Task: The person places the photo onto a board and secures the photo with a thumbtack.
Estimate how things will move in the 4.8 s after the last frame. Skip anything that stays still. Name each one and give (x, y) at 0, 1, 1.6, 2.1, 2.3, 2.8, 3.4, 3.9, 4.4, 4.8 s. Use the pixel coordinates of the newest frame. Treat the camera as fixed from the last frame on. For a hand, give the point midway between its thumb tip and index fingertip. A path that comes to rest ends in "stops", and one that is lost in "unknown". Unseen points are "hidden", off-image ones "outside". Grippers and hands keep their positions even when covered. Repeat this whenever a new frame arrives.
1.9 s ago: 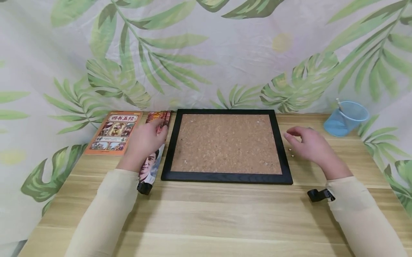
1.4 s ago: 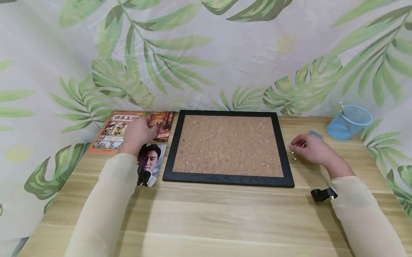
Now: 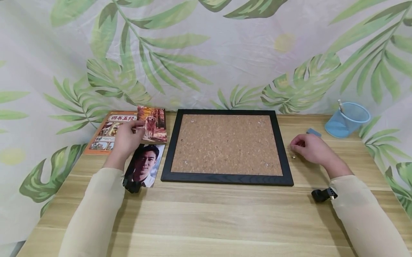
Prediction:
dog photo with autumn leaves: (151, 126) (193, 137) (204, 141) stops
small metal thumbtack: (291, 147) (286, 142) (275, 140) hidden hidden hidden hidden hidden hidden hidden
left hand: (139, 126) (179, 134) (190, 139) stops
right hand: (282, 147) (277, 143) (266, 142) (239, 134) (227, 131) (208, 126) (200, 125) stops

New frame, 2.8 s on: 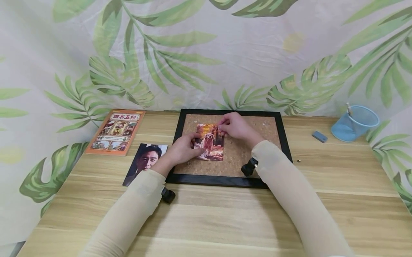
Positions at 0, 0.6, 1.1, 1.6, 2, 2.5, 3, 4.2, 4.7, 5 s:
left hand: (195, 142) (196, 142) (195, 142) (195, 142) (195, 142) (196, 142) (196, 142) (181, 142) (139, 154) (137, 159)
right hand: (211, 127) (204, 126) (202, 126) (203, 125) (203, 125) (204, 125) (204, 125) (212, 123) (248, 134) (277, 143)

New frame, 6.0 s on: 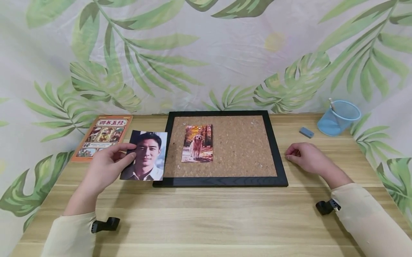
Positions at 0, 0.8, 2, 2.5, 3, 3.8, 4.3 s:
portrait photo of a man: (145, 156) (200, 145) (241, 144) stops
small metal thumbtack: (286, 156) (287, 152) (264, 142) hidden hidden hidden hidden
left hand: (130, 151) (182, 144) (223, 141) stops
right hand: (278, 156) (279, 153) (257, 143) (235, 128) (229, 125) stops

